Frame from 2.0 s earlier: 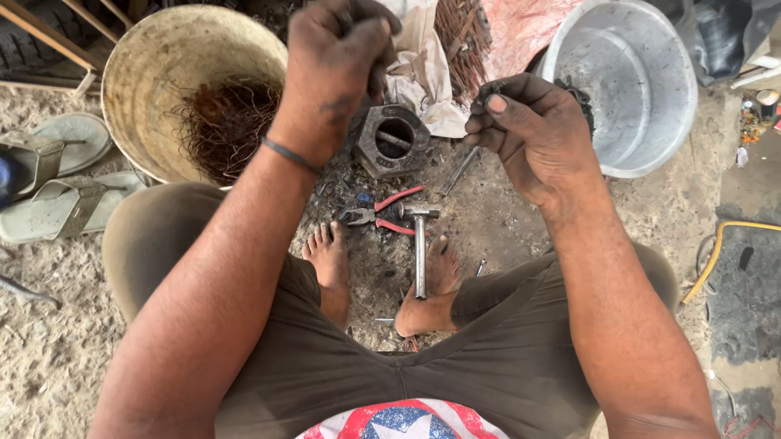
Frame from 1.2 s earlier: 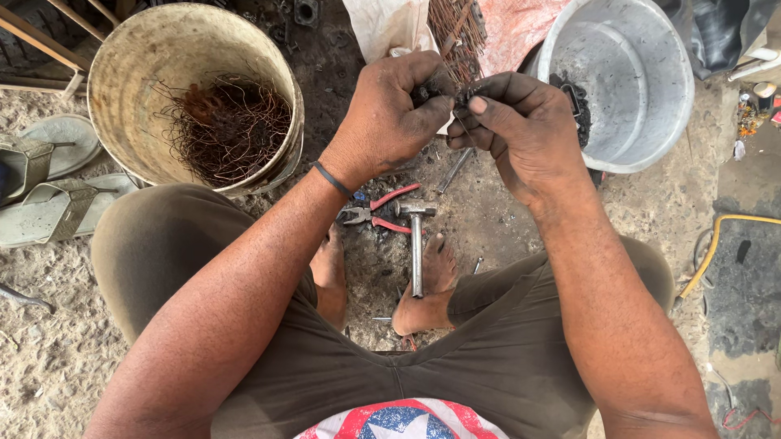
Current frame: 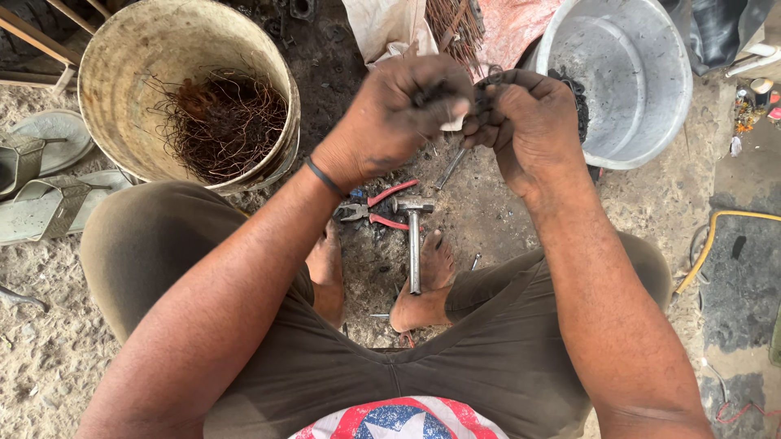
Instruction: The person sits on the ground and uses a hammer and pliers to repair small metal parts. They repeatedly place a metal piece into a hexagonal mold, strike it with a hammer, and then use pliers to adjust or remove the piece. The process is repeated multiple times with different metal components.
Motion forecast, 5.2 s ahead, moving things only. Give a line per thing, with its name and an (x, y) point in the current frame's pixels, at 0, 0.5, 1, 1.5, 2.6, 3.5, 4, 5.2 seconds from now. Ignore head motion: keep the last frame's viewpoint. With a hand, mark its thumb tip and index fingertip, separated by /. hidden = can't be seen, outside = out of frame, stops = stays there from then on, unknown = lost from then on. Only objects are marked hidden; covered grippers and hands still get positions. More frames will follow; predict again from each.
small black coil bobbin: (482, 98) (477, 104) (476, 92) (479, 104) (468, 97) (461, 98) (474, 115) (474, 112)
left hand: (465, 107)/(465, 107) (432, 46)/(436, 45) (457, 117)/(467, 87) (466, 121)/(465, 97) (458, 101)/(460, 84) (455, 105)/(450, 104) (452, 100)/(452, 86) (458, 117)/(458, 103)
right hand: (493, 88)/(484, 90) (490, 94)/(484, 95) (487, 92)/(474, 95) (477, 99)/(470, 105) (482, 97)/(477, 93) (467, 108)/(466, 99) (489, 116)/(489, 120) (491, 103)/(473, 122)

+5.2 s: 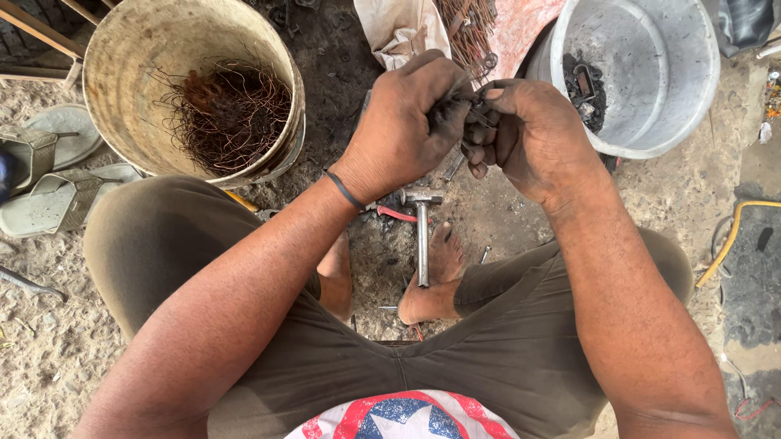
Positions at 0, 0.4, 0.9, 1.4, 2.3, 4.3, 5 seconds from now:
small black coil bobbin: (478, 104) (475, 98) (463, 80) (477, 86) (460, 89) (491, 79) (490, 91)
tangle of thin dark wire: hidden hidden (417, 78) (395, 69) (421, 81) hidden hidden
left hand: (461, 108)/(461, 95) (455, 114)/(453, 94) (448, 82)/(443, 77) (426, 69)/(424, 67) (448, 87)/(444, 84) outside/(202, 3) outside
right hand: (496, 94)/(477, 114) (493, 87)/(468, 103) (468, 89)/(468, 79) (490, 82)/(478, 62) (463, 101)/(464, 73) (499, 73)/(500, 47) (503, 84)/(501, 60)

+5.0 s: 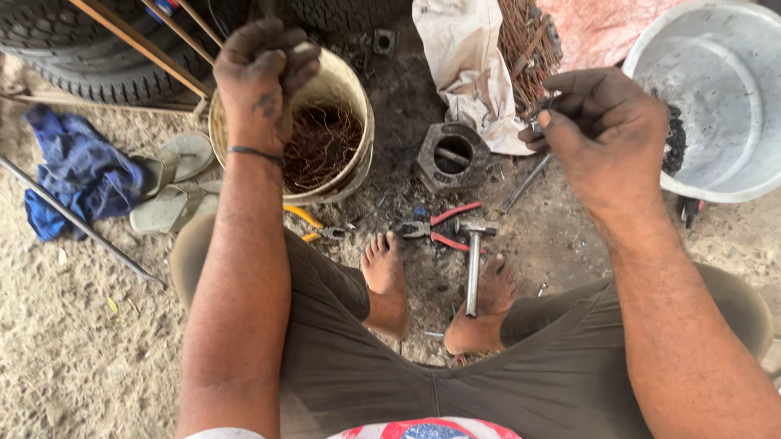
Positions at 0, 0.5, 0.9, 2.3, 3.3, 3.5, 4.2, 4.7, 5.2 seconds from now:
small black coil bobbin: (537, 117) (534, 119) (535, 117) (507, 134) (513, 137) (518, 132) (500, 139) (506, 129) (501, 131)
left hand: (275, 46)/(277, 21) (287, 39)/(287, 34) (283, 14)/(281, 29) (489, 113)/(483, 110) (482, 88)/(472, 96) (452, 75)/(443, 77) (484, 126)/(482, 122) (496, 136)/(492, 121) (490, 136)/(498, 113)
right hand: (550, 111)/(548, 89) (543, 117)/(544, 95) (547, 113)/(546, 96) (515, 140)/(517, 113) (519, 141)/(523, 123) (526, 138)/(531, 121) (513, 148)/(510, 128) (512, 137)/(517, 119) (506, 136)/(513, 130)

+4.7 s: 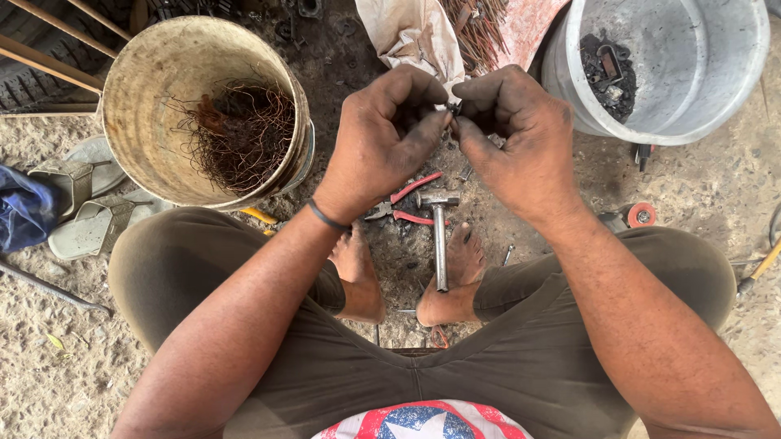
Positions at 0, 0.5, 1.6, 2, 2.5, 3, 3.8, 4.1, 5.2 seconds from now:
small black coil bobbin: (454, 111) (449, 115) (445, 113) (443, 116) (448, 118) (449, 120) (450, 123) (448, 129) (452, 122)
left hand: (445, 120)/(438, 104) (438, 121)/(442, 96) (418, 106)/(415, 100) (433, 118)/(439, 103) (437, 126)/(437, 116) (428, 138)/(428, 128) (438, 133)/(440, 119) (437, 137)/(436, 129) (438, 131)/(438, 126)
right hand: (462, 119)/(465, 99) (455, 119)/(462, 112) (456, 124)/(450, 103) (452, 127)/(442, 101) (450, 127)/(453, 111) (445, 149)/(437, 120) (453, 132)/(454, 110) (454, 138)/(453, 118) (450, 139)/(455, 105)

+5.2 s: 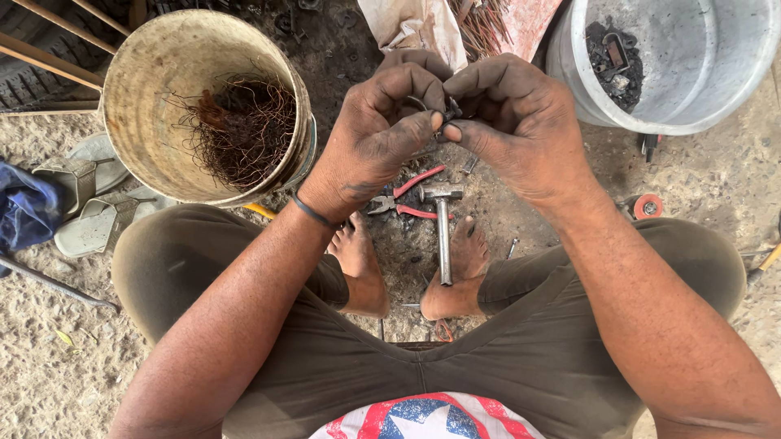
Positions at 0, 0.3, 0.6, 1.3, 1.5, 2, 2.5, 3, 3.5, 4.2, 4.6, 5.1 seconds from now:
left hand: (435, 124)/(436, 119) (436, 127)/(433, 117) (436, 124)/(431, 113) (432, 122)/(425, 109) (431, 127)/(424, 118) (429, 117)/(426, 105) (433, 118)/(430, 112) (425, 121)/(421, 112) (429, 119)/(427, 112) (425, 123)/(419, 110) (423, 113)/(423, 111) (415, 120)/(417, 115)
right hand: (448, 132)/(452, 97) (450, 132)/(455, 109) (459, 130)/(460, 105) (452, 129)/(461, 112) (448, 127)/(462, 110) (453, 124)/(469, 107) (442, 127)/(458, 112) (445, 124)/(458, 109) stops

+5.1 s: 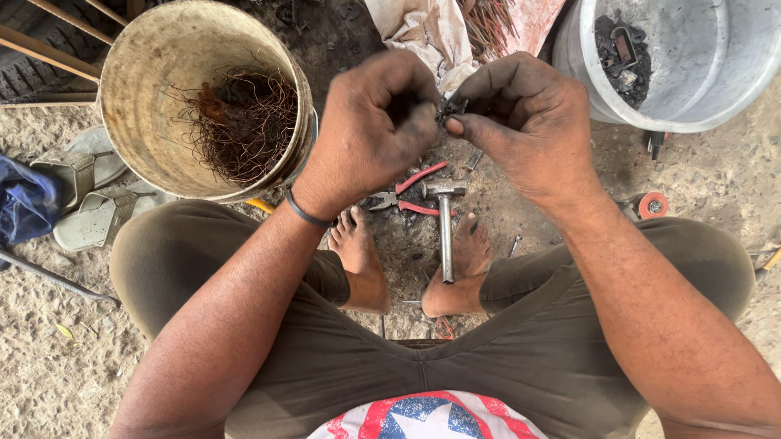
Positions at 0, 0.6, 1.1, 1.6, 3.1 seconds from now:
left hand: (423, 112)/(426, 106) (421, 100)/(423, 94) (426, 106)/(422, 106) (437, 114)/(443, 98) (452, 123)/(452, 101)

